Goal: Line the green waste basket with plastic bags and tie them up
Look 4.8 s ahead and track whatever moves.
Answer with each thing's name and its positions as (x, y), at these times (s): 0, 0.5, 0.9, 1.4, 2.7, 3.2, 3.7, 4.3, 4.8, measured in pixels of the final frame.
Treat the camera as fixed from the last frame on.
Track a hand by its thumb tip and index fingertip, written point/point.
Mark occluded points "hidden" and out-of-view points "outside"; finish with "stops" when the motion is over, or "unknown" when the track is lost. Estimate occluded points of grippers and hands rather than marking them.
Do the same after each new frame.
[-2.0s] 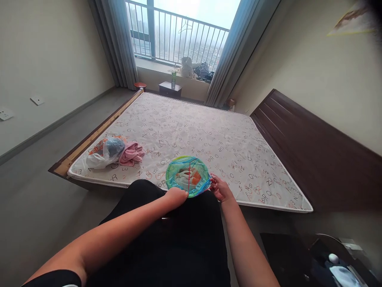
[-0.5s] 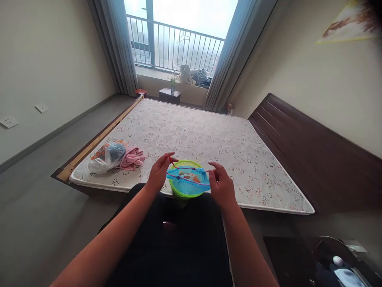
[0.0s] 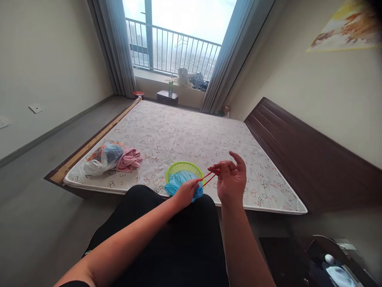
filled blue drawstring bag: (183, 184) (184, 189) (181, 187) (181, 190) (185, 189) (183, 191) (185, 188) (179, 192) (180, 190)
left hand: (199, 181)/(204, 182) (193, 168)/(191, 178) (196, 181)/(189, 195) (192, 182)/(191, 182) (186, 179)/(188, 182) (189, 181)/(190, 186) (183, 178)/(182, 183) (184, 187)/(182, 191) (183, 186)/(184, 187)
right hand: (221, 163)/(227, 154) (194, 179)/(192, 168) (188, 189)/(188, 186) (205, 171)/(204, 177) (199, 190)/(199, 189) (201, 190)/(200, 189) (195, 192)/(189, 188) (180, 189)/(180, 190) (184, 189)/(185, 190)

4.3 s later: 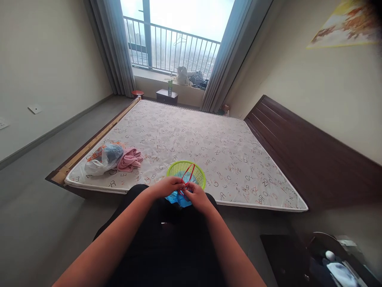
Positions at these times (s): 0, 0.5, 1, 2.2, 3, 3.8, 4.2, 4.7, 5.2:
left hand: (186, 186)/(184, 190) (185, 185)/(186, 186) (184, 186)/(186, 184) (185, 187)/(188, 188) (187, 187)/(189, 190) (189, 190)/(191, 191) (188, 191)/(189, 191) (182, 184)/(175, 173) (180, 181)/(180, 180)
right hand: (182, 188)/(182, 189) (185, 188)/(186, 189) (186, 195)/(181, 192) (191, 193)/(184, 185) (189, 192)/(186, 182) (189, 188)/(186, 180) (186, 191)/(186, 179) (182, 193)/(179, 191) (179, 195)/(177, 199)

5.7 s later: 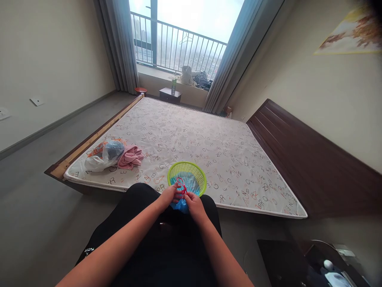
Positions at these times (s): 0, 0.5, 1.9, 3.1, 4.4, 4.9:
filled blue drawstring bag: (183, 191) (184, 189) (180, 189) (183, 188) (187, 184) (164, 131)
left hand: (179, 180)/(183, 187) (187, 189)/(185, 193) (168, 181)/(166, 186) (192, 188)/(189, 195) unknown
right hand: (183, 194)/(181, 198) (185, 193)/(183, 192) (192, 207)/(190, 196) (196, 190)/(188, 184) (194, 211)/(193, 189) (190, 202)/(188, 191)

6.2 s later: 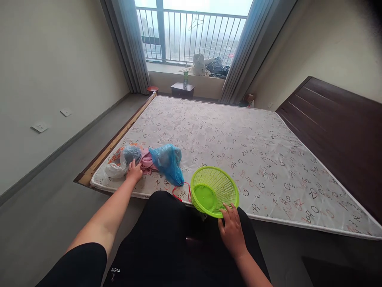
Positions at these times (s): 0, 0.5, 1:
left hand: (141, 171)/(142, 165) (117, 172)/(116, 168) unknown
right hand: (221, 219)/(219, 211) (218, 215)/(215, 207) (225, 200)/(222, 199)

